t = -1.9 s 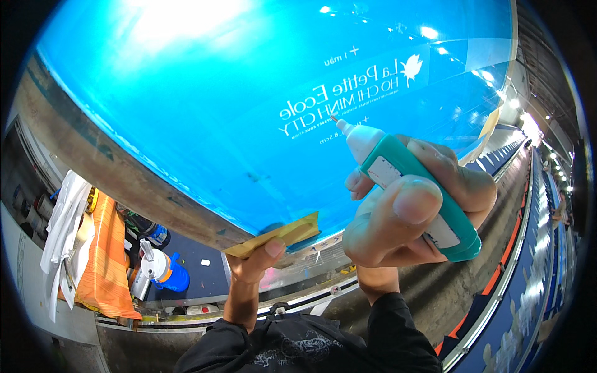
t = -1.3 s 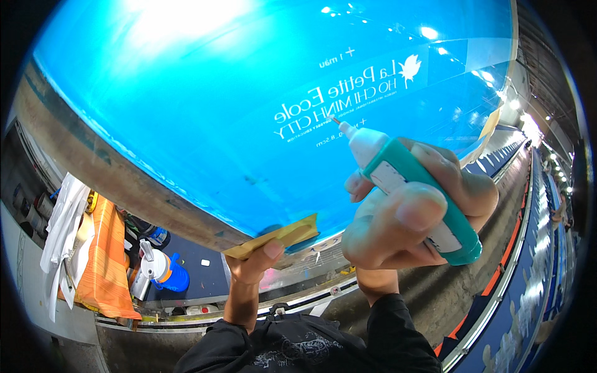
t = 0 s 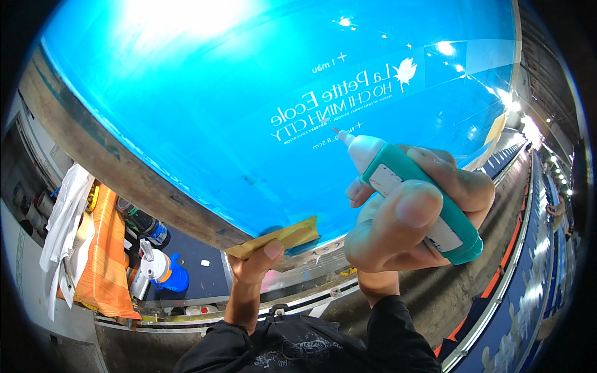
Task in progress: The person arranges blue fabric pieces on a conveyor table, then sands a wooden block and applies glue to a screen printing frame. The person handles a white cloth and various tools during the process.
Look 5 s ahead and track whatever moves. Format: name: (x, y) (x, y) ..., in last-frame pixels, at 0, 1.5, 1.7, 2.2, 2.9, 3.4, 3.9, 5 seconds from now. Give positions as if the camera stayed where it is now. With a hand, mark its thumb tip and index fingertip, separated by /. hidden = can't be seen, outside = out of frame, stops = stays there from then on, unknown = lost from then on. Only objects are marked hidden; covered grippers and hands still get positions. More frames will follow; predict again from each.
blue mesh screen printing frame: (287, 91) (286, 100) (289, 101) (283, 104) (276, 106) (276, 106) (267, 101) (277, 160)
teal correction pen: (412, 194) (399, 204) (400, 202) (396, 205) (385, 211) (381, 207) (436, 231) (324, 225)
left hand: (272, 244)/(260, 211) (269, 250)/(258, 227) (271, 249)/(259, 224) (271, 249)/(256, 223) (267, 251)/(256, 227) (267, 248)/(257, 228) (259, 249)/(244, 221) (253, 261)/(246, 254)
right hand: (417, 193)/(419, 144) (418, 223)/(424, 159) (418, 224)/(427, 159) (418, 233)/(426, 160) (411, 247)/(420, 167) (404, 248)/(416, 166) (451, 285)/(469, 216) (303, 233)/(315, 221)

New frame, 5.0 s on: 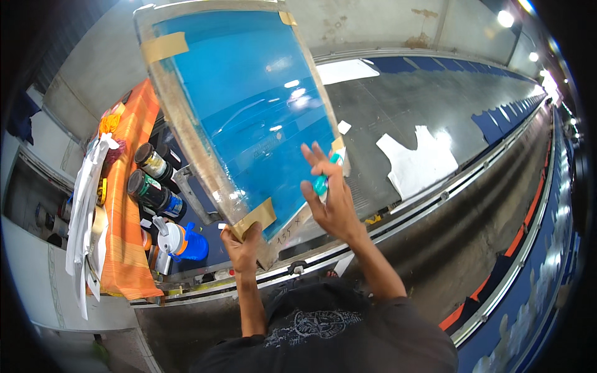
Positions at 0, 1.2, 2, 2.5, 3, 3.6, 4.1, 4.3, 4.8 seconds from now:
blue mesh screen printing frame: (254, 110) (296, 125) (343, 189) (316, 195) stops
teal correction pen: (325, 177) (326, 219) (370, 206) (384, 202) (393, 210) (305, 246) (279, 258) stops
small white pen cap: (222, 226) (222, 226) (222, 226) (222, 226) (222, 226) (219, 225) (252, 242) (249, 242) (258, 247)
left hand: (255, 223)/(248, 216) (303, 234)/(290, 228) (294, 211)/(276, 199) (264, 230)/(275, 247) (271, 233)/(282, 240) (225, 223)/(220, 219) (253, 234)/(266, 240) (252, 234)/(264, 241) (266, 243)/(274, 234)
right hand: (302, 187)/(313, 173) (279, 254)/(320, 209) (406, 218)/(391, 212) (374, 207)/(375, 205) (382, 207)/(392, 200) (303, 253)/(315, 227) (274, 258)/(278, 260) (270, 255)/(275, 257) (273, 260)/(274, 242)

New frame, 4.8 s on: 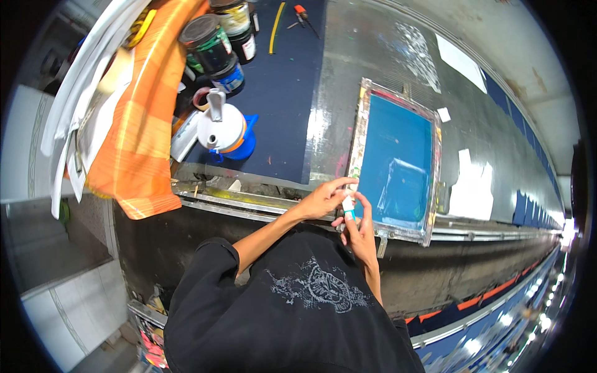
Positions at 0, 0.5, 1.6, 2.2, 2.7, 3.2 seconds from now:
teal correction pen: (350, 214) (350, 214) (94, 142) hidden hidden hidden
left hand: (349, 192)/(357, 184) (346, 195)/(356, 200) (98, 144)/(91, 131) (114, 114)/(104, 104) (396, 141)/(383, 127) (397, 342)/(396, 340)
right hand: (348, 216)/(355, 195) (346, 208)/(345, 192) (355, 198)/(340, 195) (314, 212)/(315, 207) (331, 228)/(336, 219) (371, 333)/(372, 330)

